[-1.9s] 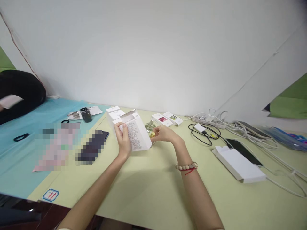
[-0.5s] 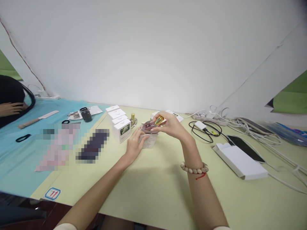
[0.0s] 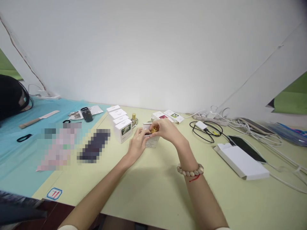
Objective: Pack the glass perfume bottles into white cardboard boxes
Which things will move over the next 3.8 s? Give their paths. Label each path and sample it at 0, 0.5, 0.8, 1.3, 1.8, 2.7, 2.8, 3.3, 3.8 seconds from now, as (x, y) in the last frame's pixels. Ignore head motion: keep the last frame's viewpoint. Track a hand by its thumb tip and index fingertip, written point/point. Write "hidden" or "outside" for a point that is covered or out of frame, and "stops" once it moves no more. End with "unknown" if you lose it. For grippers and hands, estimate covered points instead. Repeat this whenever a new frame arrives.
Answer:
left hand: (148, 137)/(151, 133) (147, 136)/(145, 130) (149, 137)/(147, 128) (148, 137)/(151, 132) (148, 136)/(149, 136) (146, 136)/(146, 132) (145, 136)/(146, 133) (143, 135)/(144, 136) (144, 137)/(141, 134)
right hand: (151, 135)/(151, 131) (152, 133)/(148, 131) (159, 126)/(154, 126) (158, 131)/(154, 131) (158, 134)/(159, 127) (154, 136)/(147, 133) (154, 137)/(146, 132) (153, 137)/(147, 136) (153, 139)/(145, 133)

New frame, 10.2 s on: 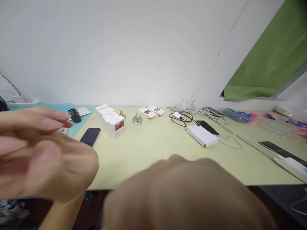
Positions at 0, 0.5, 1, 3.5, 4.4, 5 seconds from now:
round greenish glass perfume bottle: (137, 119) (137, 119) (139, 120) (169, 118) stops
plain white cardboard insert: (203, 135) (203, 135) (203, 135) (207, 137) (192, 122) (139, 131)

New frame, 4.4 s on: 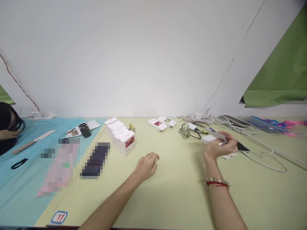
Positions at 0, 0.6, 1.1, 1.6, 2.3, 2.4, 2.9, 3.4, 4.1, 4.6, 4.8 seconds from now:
plain white cardboard insert: (214, 139) (151, 149) (151, 150) (154, 154) (157, 152) (156, 151) (155, 152) (153, 154) (152, 151) stops
left hand: (153, 162)/(159, 161) (143, 145)/(149, 147) (146, 146)/(149, 144) unknown
right hand: (219, 141)/(220, 133) (162, 138)/(156, 136) (155, 141)/(150, 135) (155, 142)/(149, 137) (156, 140)/(153, 134) (156, 140)/(152, 134) (154, 140)/(148, 136) (149, 146)/(146, 138) (149, 150)/(147, 139) (152, 148)/(151, 148) (153, 147)/(149, 146)

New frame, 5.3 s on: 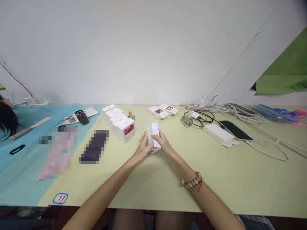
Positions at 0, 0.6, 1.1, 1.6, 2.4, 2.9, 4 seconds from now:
plain white cardboard insert: (153, 137) (152, 136) (149, 137) (149, 137) (148, 136) (147, 134) (151, 137)
left hand: (155, 140)/(146, 130) (161, 147)/(143, 130) (156, 140)/(141, 129) (146, 133)/(147, 127) (144, 131)/(156, 133) (152, 136)/(152, 129) (142, 132)/(150, 131)
right hand: (152, 135)/(151, 132) (155, 134)/(149, 128) (153, 136)/(147, 125) (149, 135)/(151, 122) (146, 138)/(151, 124) (146, 145)/(149, 126) (150, 135)/(149, 131)

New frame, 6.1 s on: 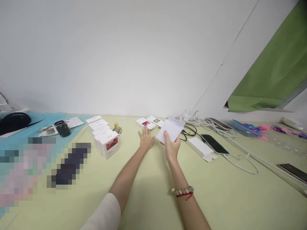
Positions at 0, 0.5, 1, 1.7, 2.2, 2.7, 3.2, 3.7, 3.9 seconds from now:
plain white cardboard insert: (170, 130) (168, 132) (159, 127) (139, 134) (141, 135) (139, 136) (142, 143) (137, 148) (134, 148)
white perfume box with red picture: (146, 124) (145, 134) (137, 161) (135, 163) (132, 159) (131, 158) (132, 159) stops
left hand: (154, 137)/(150, 129) (151, 141)/(139, 129) (135, 156)/(131, 144) (140, 158)/(126, 143) (136, 154)/(123, 142) (134, 152)/(122, 138) (137, 156)/(130, 142) stops
right hand: (167, 133)/(171, 130) (176, 133)/(174, 131) (166, 133)/(162, 130) (147, 140)/(149, 132) (149, 140)/(149, 130) (145, 141)/(147, 131) (150, 143)/(158, 132) (141, 146)/(142, 143) (143, 145)/(142, 143)

